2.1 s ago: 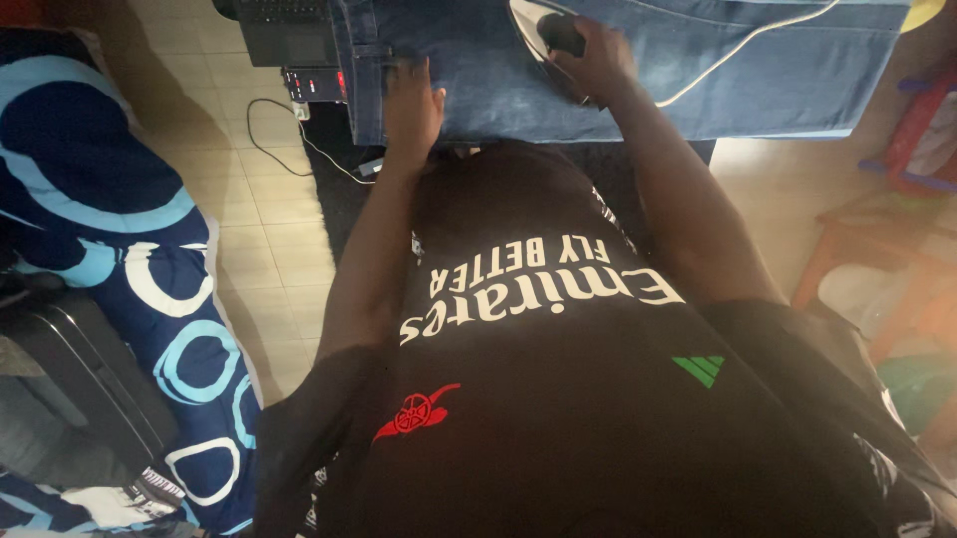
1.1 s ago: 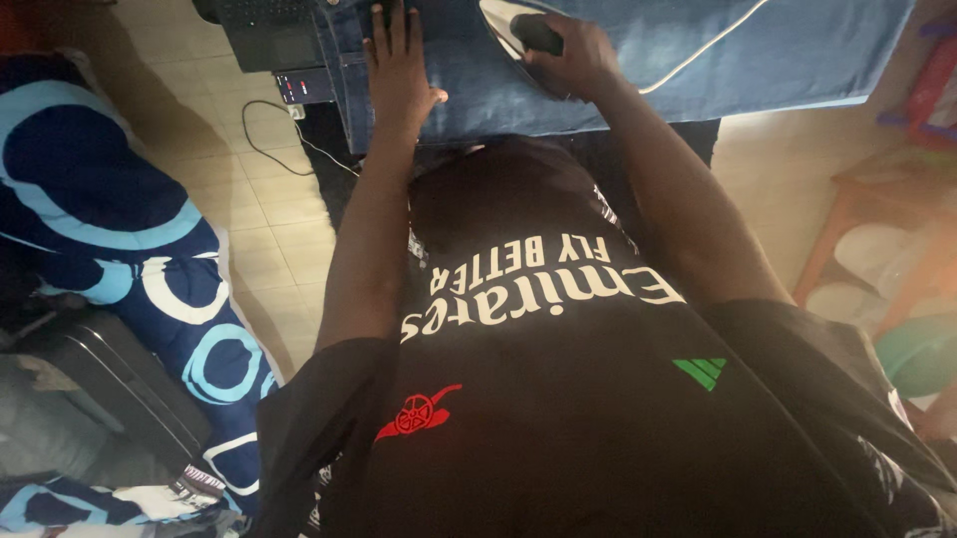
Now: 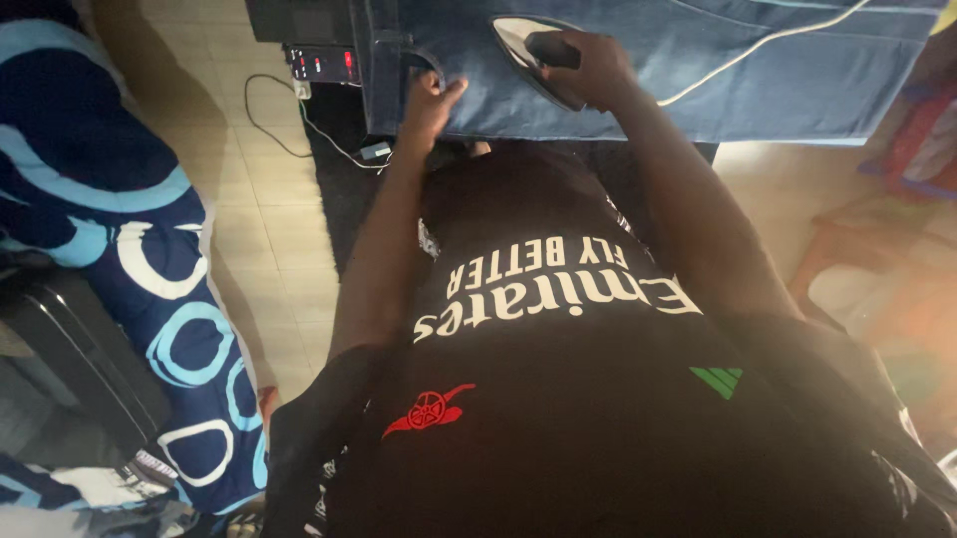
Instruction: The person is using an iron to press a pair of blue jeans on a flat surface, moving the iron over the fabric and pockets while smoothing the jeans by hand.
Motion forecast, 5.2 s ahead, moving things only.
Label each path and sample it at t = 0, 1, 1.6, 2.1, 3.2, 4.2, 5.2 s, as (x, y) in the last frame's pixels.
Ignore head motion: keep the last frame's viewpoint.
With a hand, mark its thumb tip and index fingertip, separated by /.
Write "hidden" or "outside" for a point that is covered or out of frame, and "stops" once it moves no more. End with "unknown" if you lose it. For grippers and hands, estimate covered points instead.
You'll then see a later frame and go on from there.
white and black iron: (546, 55) (535, 56) (533, 44) (534, 40) (533, 43) (501, 22) (507, 29)
blue jeans: (646, 57) (613, 33) (612, 30) (598, 16) (597, 24) (591, 39) (601, 50)
left hand: (467, 76)/(446, 81) (396, 29)/(438, 42) (395, 33)/(436, 59) (409, 31)/(450, 57) (401, 33)/(442, 51) (409, 57)/(425, 68) (413, 82)/(428, 93)
right hand: (546, 75)/(556, 41) (539, 83)/(542, 46) (536, 74)/(548, 40) (535, 69)/(546, 35) (534, 69)/(542, 39) (501, 35)/(515, 19) (503, 39)/(524, 9)

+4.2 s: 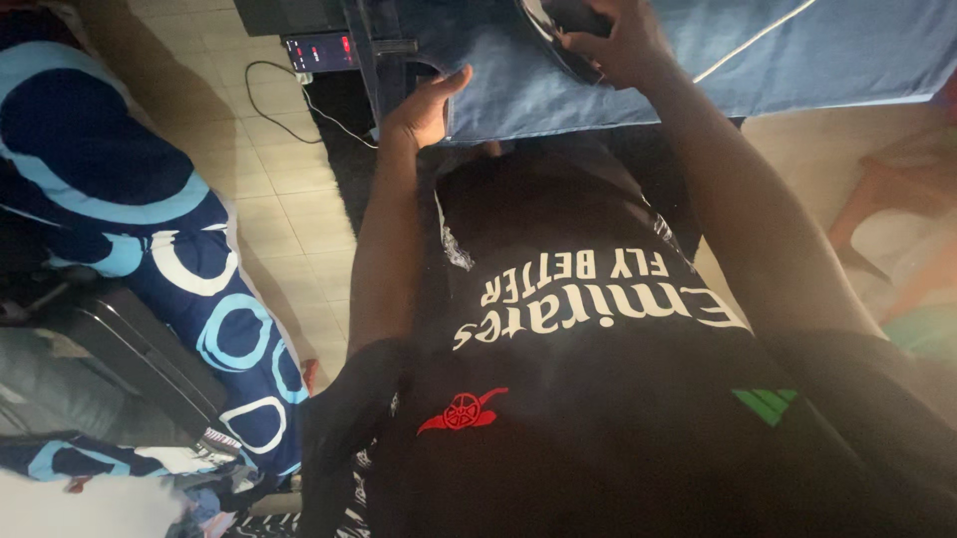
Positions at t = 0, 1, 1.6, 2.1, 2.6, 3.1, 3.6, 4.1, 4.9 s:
white and black iron: (568, 25) (574, 32) (575, 30) (557, 25) (514, 21) (524, 19) (514, 31) (542, 30) (539, 75)
blue jeans: (673, 37) (681, 47) (678, 47) (674, 37) (664, 32) (667, 34) (672, 36) (678, 38) (670, 18)
left hand: (464, 70)/(474, 71) (464, 90)/(476, 97) (396, 71)/(389, 70) (402, 7)/(378, 4) outside/(372, 7) outside/(370, 0) unknown
right hand: (570, 42)/(582, 18) (572, 45)/(592, 6) (573, 41)/(584, 18) (550, 33)/(570, 24) (524, 61)/(520, 17) (535, 45)/(544, 8) (508, 28)/(519, 30) (546, 56)/(562, 17) (550, 99)/(531, 60)

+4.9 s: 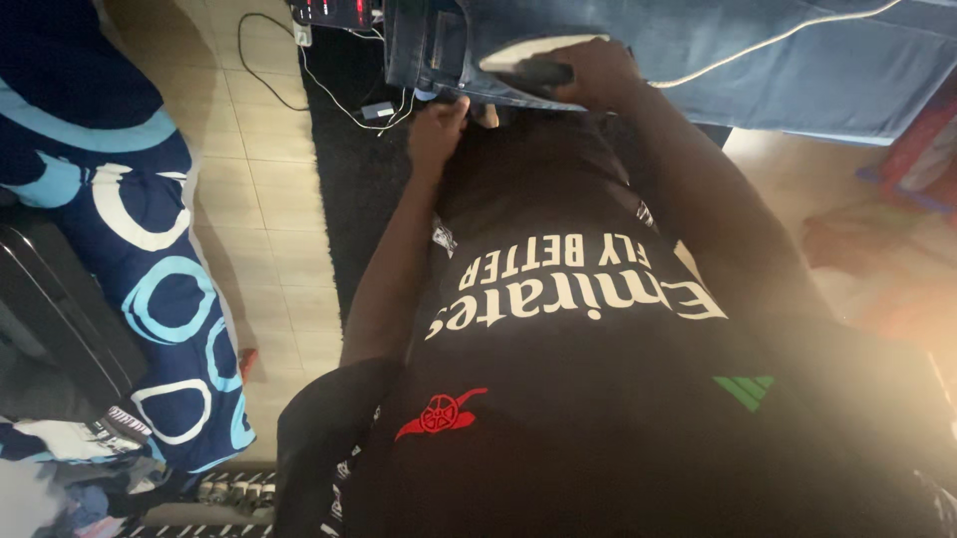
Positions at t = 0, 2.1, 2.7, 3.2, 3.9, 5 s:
white and black iron: (544, 69) (584, 9) (578, 49) (570, 72) (568, 74) (587, 67)
blue jeans: (665, 42) (695, 42) (690, 51) (686, 47) (675, 30) (677, 25)
left hand: (467, 100)/(460, 115) (470, 92)/(470, 95) (470, 92)/(469, 100) (484, 96)/(484, 99) (475, 86)/(479, 93) (430, 60)/(435, 77)
right hand: (551, 93)/(538, 53) outside (577, 73)/(582, 39) (568, 92)/(562, 60) (564, 97)/(560, 65) (585, 79)/(592, 53)

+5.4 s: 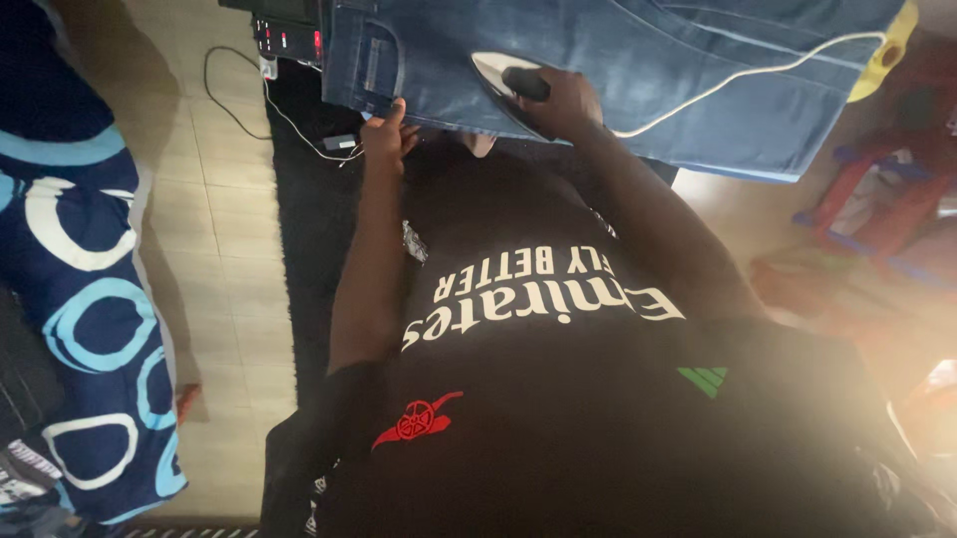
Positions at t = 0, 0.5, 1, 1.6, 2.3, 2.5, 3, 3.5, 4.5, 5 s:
white and black iron: (520, 87) (463, 89) (457, 91) (456, 38) (452, 19) (448, 20) (451, 25) (462, 20) (521, 45) (529, 59)
right hand: (519, 99)/(529, 77) (467, 110)/(461, 77) (460, 115)/(453, 80) (456, 70)/(460, 36) (441, 30)/(460, 2) (437, 31)/(456, 7) (436, 23)/(456, 15) (451, 25)/(472, 2) (521, 59)/(532, 36) (532, 68)/(542, 48)

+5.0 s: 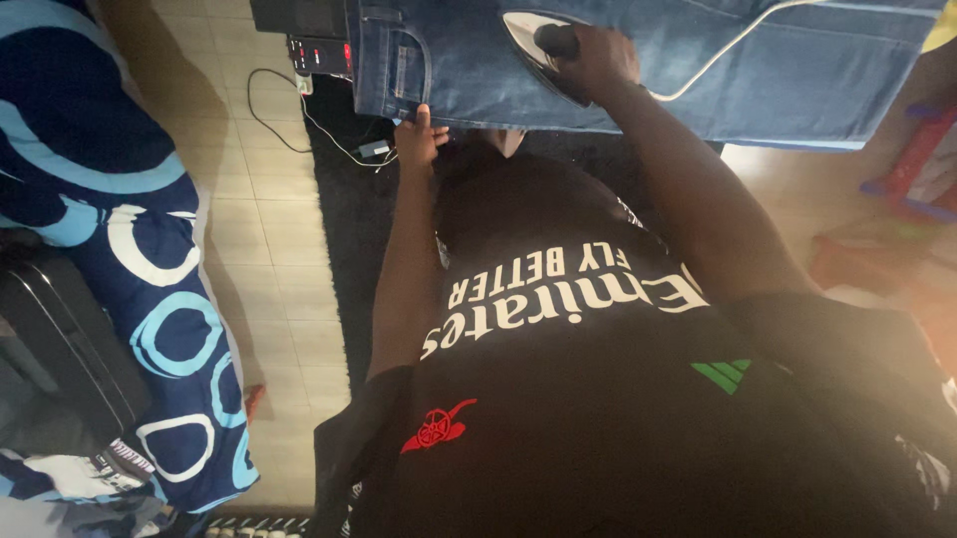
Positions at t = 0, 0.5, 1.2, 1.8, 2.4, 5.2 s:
white and black iron: (553, 48) (555, 69) (560, 89) (564, 83) (567, 85) hidden
blue jeans: (650, 57) (656, 64) (660, 69) (663, 61) (660, 62) (607, 100)
left hand: (424, 98)/(433, 116) (418, 92)/(428, 117) (438, 94)/(437, 95) (429, 96)/(430, 102) (426, 99)/(426, 101) (434, 127)/(436, 132)
right hand: (556, 57)/(567, 34) (562, 82)/(566, 54) (565, 100)/(558, 76) (555, 103)/(564, 84) (567, 95)/(567, 73) unknown

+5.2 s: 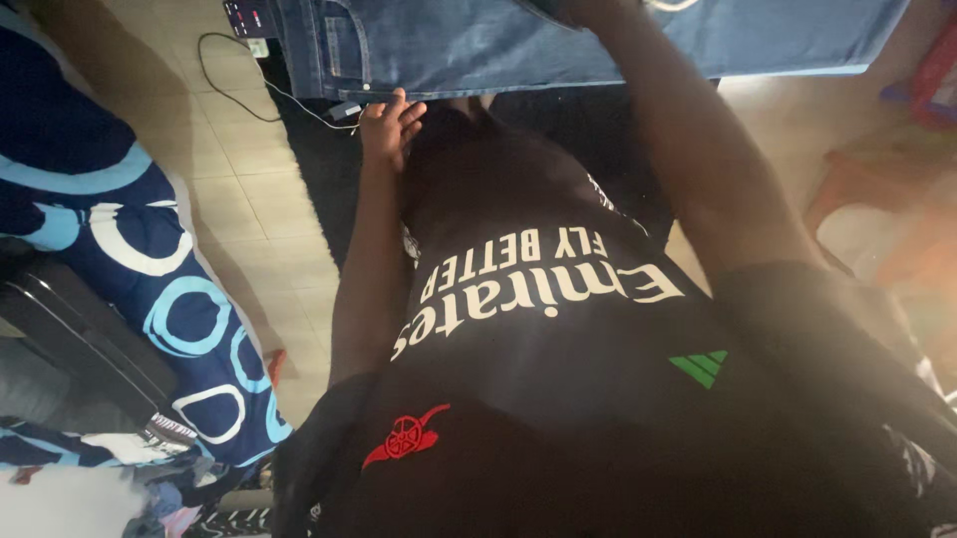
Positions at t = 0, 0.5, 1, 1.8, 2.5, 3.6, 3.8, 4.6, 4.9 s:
white and black iron: hidden (500, 24) (526, 45) (551, 40) (469, 7) outside (515, 6) outside outside
blue jeans: (583, 42) (621, 20) outside outside (607, 2) outside stops
left hand: (399, 93)/(403, 97) (400, 94)/(403, 94) (399, 86)/(401, 89) (373, 79)/(392, 89) (378, 82)/(399, 95) (510, 138)/(505, 135) (510, 136)/(503, 143) (382, 23)/(365, 17) (406, 19)/(375, 4)

